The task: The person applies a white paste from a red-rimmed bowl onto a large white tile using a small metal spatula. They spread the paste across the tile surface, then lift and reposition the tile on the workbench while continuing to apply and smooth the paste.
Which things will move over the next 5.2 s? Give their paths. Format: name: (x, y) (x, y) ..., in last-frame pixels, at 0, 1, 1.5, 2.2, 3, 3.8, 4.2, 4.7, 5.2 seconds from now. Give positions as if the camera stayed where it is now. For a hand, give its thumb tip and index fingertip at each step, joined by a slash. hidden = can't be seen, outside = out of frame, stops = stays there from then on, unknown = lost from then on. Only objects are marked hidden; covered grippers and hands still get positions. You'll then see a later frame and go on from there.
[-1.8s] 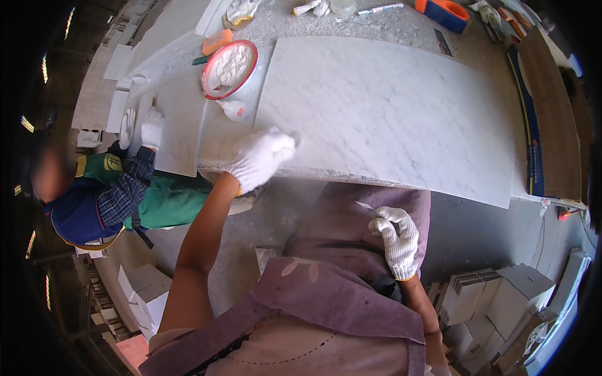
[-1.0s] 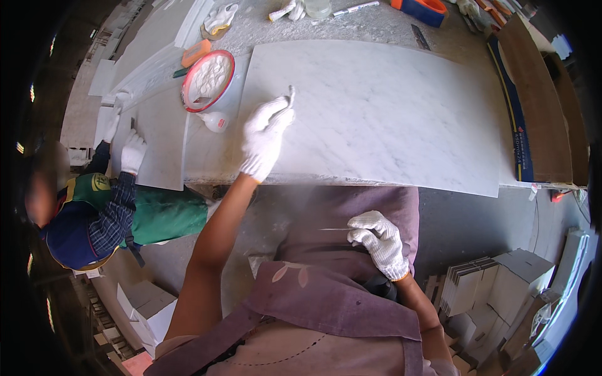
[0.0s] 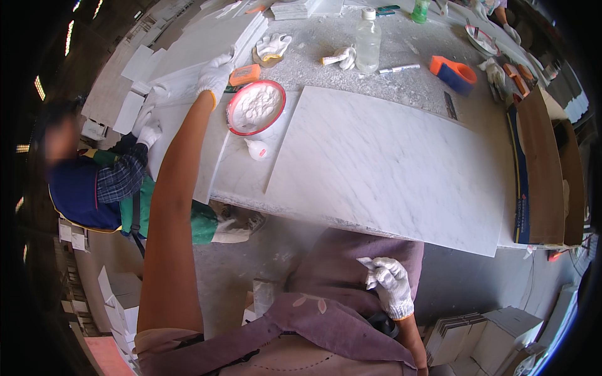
large white marble tile: (390, 164) (390, 164) (390, 164) (388, 165) (390, 178) (396, 204) (384, 198) (393, 199) (395, 214)
small metal spatula: (367, 263) (310, 132) (276, 107) (279, 104) stops
small grey sanding pad: (231, 54) (218, 91) stops
left hand: (233, 68)/(233, 63) (280, 191)/(281, 178) (285, 190)/(286, 178) (281, 187)/(282, 174) (279, 189)/(277, 176) (271, 187)/(270, 175) (271, 186)/(270, 174) (276, 185)/(274, 173) (271, 169)/(266, 156)
right hand: (379, 271)/(374, 262) (337, 131)/(335, 122) (286, 105)/(286, 104) (414, 116)/(417, 105) (416, 132)/(423, 120) (486, 256)/(505, 247) (463, 205)/(480, 186) (486, 265)/(486, 260) (463, 297)/(454, 292)

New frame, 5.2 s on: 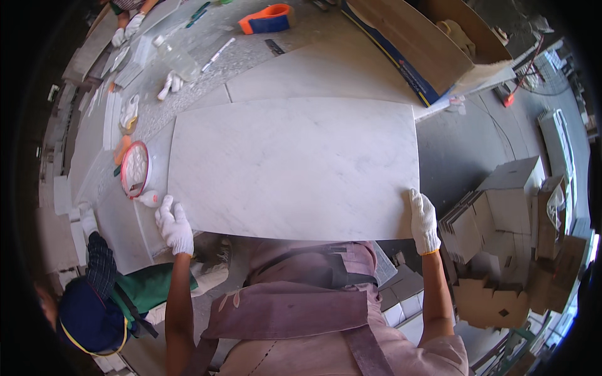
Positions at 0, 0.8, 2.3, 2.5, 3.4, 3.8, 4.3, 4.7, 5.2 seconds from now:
large white marble tile: (296, 167) (298, 179) (299, 164) (298, 167) (289, 154) stops
small metal spatula: (141, 156) (141, 156) (141, 156) (141, 156) (141, 156) (141, 161) (139, 154) (148, 162) (151, 167)
left hand: (176, 205)/(168, 198) (173, 206)/(167, 200) (200, 136)/(200, 129) (205, 136)/(206, 128) (178, 209)/(159, 210) (167, 196)/(154, 199) stops
right hand: (414, 193)/(406, 195) (403, 226)/(406, 216) (414, 194)/(403, 195) (408, 199)/(399, 198) (193, 156)/(194, 137) (143, 160)/(141, 140) (144, 146)/(144, 142) (152, 151)/(155, 149) (154, 160)/(157, 157)

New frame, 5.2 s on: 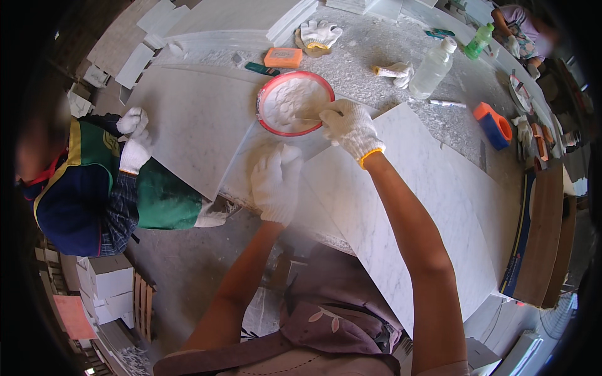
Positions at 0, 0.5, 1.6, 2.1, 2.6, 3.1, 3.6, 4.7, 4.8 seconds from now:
small metal spatula: (310, 118) (338, 122) (490, 297) (492, 296) (492, 287) (494, 285) (482, 313) (473, 314) (472, 314)
small white squeeze bottle: hidden hidden (305, 145) (373, 192) (420, 233) (462, 264) (498, 271) stops
left hand: (298, 162)/(283, 145) (291, 158)/(277, 145) (304, 146)/(302, 144) (365, 188)/(367, 183) (405, 230)/(412, 224) (448, 261)/(466, 248) (489, 262)/(504, 262) (493, 259)/(503, 261) (493, 259)/(503, 261)
right hand: (322, 116)/(322, 115) (358, 126)/(352, 124) (483, 308)/(486, 303) (483, 307)/(488, 304) (488, 297)/(487, 293) (490, 294)/(489, 290) (473, 323)/(469, 318) (464, 326)/(461, 319) (464, 326)/(461, 318)

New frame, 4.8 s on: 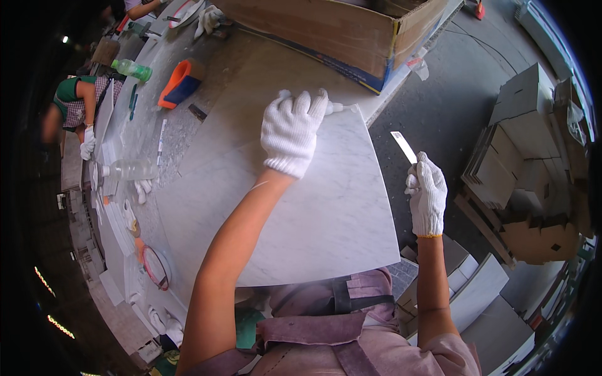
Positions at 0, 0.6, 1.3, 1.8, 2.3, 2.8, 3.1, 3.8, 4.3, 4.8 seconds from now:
large white marble tile: (284, 199) (284, 199) (284, 199) (284, 199) (284, 199) (284, 199) (280, 198) (273, 207) (269, 212) (267, 204)
small metal spatula: (404, 148) (402, 148) (402, 147) (418, 139) (412, 132) (387, 143) (392, 137) (391, 141) (393, 147) (386, 151)
small white squeeze bottle: (325, 108) (328, 109) (328, 109) (253, 87) (227, 103) (223, 106) stops
left hand: (311, 112)/(320, 93) (312, 110)/(320, 93) (311, 112)/(320, 92) (262, 96)/(243, 87) (238, 107)/(224, 104) (239, 125)/(213, 119) (245, 135)/(239, 134) (265, 141)/(256, 140) (353, 130)/(345, 95) (360, 130)/(358, 101)
right hand: (422, 162)/(414, 157) (419, 161)/(412, 157) (420, 158)/(411, 156) (413, 172)/(412, 155) (411, 159)/(404, 148) (391, 168)/(387, 156) (396, 164)/(395, 151) (392, 166)/(392, 154) (388, 173)/(384, 161) (389, 173)/(386, 165)

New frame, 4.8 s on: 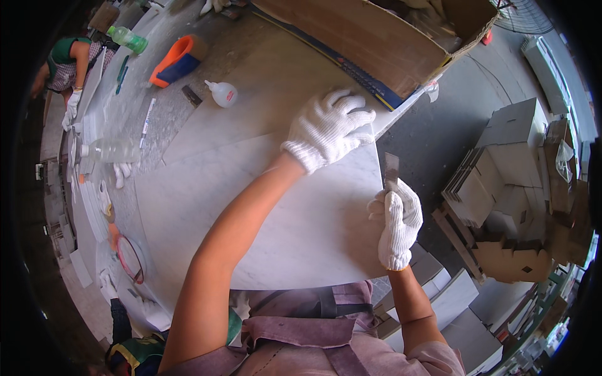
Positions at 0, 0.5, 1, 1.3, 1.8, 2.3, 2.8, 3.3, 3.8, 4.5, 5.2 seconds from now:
small metal spatula: (391, 169) (395, 167) (380, 114) (370, 108) (374, 111) (361, 109) (364, 109) (363, 114) stops
left hand: (365, 142)/(369, 112) (367, 123)/(363, 99) (341, 173)/(337, 151) (338, 176)/(335, 154) stops
right hand: (393, 192)/(387, 182) (394, 189)/(386, 183) (391, 135)/(391, 126) (383, 124)/(384, 114) (383, 124)/(384, 109) (381, 123)/(378, 107) (377, 118)/(373, 101) (377, 124)/(371, 107) (383, 124)/(374, 110) (384, 120)/(373, 106) (388, 122)/(378, 105)

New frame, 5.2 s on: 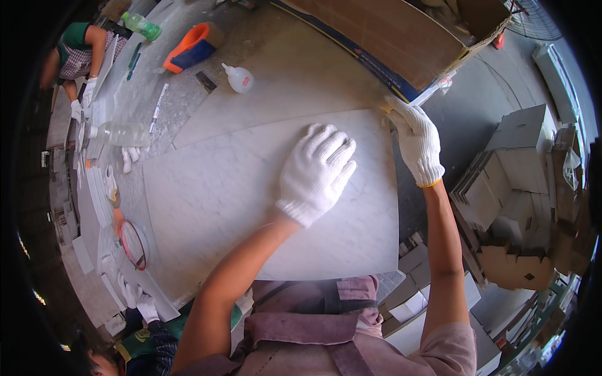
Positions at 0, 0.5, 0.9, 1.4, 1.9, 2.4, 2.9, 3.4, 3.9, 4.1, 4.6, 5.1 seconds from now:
large white marble tile: (277, 196) (277, 196) (277, 196) (277, 196) (277, 196) (246, 195) (245, 191) (242, 188) (242, 188) (242, 188) (261, 198) (260, 205)
small metal spatula: (382, 107) (376, 110) (399, 119) (440, 179) (365, 119) (371, 109) (383, 82) (381, 67) (384, 75) (387, 76) (412, 110) (406, 130)
left hand: (350, 165)/(349, 146) (349, 165)/(350, 145) (365, 200)/(383, 176) (374, 150)/(378, 124) (352, 188)/(352, 164) (350, 221)/(343, 200) (345, 261)/(360, 243) (335, 245)/(361, 232) (339, 247)/(355, 229) (333, 242)/(354, 226) (297, 250)/(315, 235) (314, 269)/(328, 259)
right hand: (403, 116)/(393, 99) (399, 116)/(387, 101) (423, 135)/(416, 118) (434, 197)/(426, 184) (384, 132)/(386, 123) (389, 122)/(386, 107) (389, 97)/(392, 89) (393, 87)/(395, 81) (398, 85)/(403, 82) (401, 88)/(405, 84) (425, 126)/(424, 121) (426, 141)/(418, 132)

